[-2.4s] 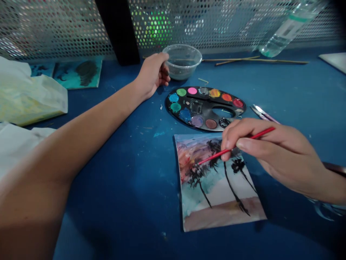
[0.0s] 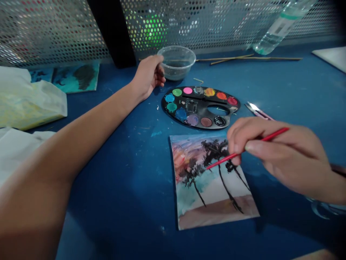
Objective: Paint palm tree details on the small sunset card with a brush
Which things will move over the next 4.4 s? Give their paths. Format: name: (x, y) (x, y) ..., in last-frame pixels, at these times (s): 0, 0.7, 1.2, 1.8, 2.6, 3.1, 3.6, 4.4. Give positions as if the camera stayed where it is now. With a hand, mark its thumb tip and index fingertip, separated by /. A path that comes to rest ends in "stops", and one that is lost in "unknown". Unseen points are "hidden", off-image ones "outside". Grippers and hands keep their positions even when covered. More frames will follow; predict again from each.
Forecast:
thin red paintbrush: (246, 149) (226, 161) (229, 163) (226, 161) (231, 160) (231, 166) (234, 165) (317, 71)
right hand: (241, 143)/(236, 156) (224, 155)/(221, 167) (224, 158)/(223, 172) (222, 158)/(220, 169) (227, 155)/(227, 170) (229, 158)/(227, 171) (230, 159)/(229, 173) (308, 64)/(318, 83)

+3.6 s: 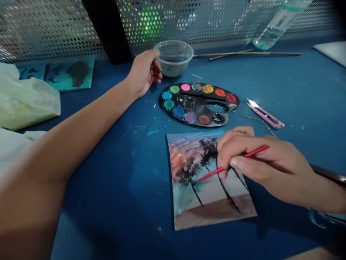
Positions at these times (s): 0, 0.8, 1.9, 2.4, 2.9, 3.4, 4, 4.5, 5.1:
thin red paintbrush: (231, 165) (319, 64) (211, 9) (192, 41) (205, 23) (250, 54) (239, 75) (228, 74) (220, 69)
left hand: (157, 51)/(157, 61) (158, 50)/(157, 61) (163, 47)/(155, 61) (160, 47)/(156, 60) (161, 48)/(155, 60) (161, 49)/(154, 60) (158, 52)/(155, 60) stops
right hand: (227, 159)/(226, 173) (309, 57)/(320, 77) outside/(207, 16) (191, 34)/(190, 44) outside/(217, 13) (272, 47)/(267, 52) (246, 59)/(240, 77) (232, 61)/(227, 76) (219, 57)/(216, 72)

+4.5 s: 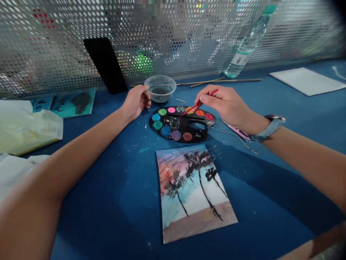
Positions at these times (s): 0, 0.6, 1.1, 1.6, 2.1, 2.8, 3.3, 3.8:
thin red paintbrush: (198, 104) (194, 99) (191, 97) (189, 95) (192, 94) (188, 93) (226, 110) (235, 156)
right hand: (199, 95)/(198, 106) (192, 91)/(192, 101) (187, 91)/(191, 102) (185, 92)/(187, 101) (188, 83)/(193, 95) (184, 86)/(189, 98) (232, 98)/(228, 108) (242, 149)/(231, 158)

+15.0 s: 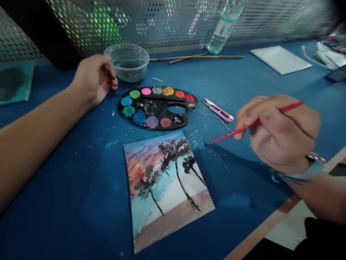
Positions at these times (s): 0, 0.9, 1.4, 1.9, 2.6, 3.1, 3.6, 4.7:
thin red paintbrush: (253, 124) (169, 75) (172, 67) (222, 144) (219, 146) (224, 144) (141, 27) (147, 12)
left hand: (109, 51)/(116, 63) (110, 60)/(104, 68) (110, 61)/(106, 68) (110, 58)/(107, 68) (109, 56)/(107, 68) (110, 60)/(106, 69) (109, 62)/(107, 67) (111, 57)/(109, 69)
right hand: (261, 112)/(248, 127) (164, 66)/(166, 78) (166, 59)/(174, 71) (232, 133)/(222, 141) (227, 138)/(218, 145) (234, 136)/(223, 143) (133, 3)/(139, 29) outside/(143, 15)

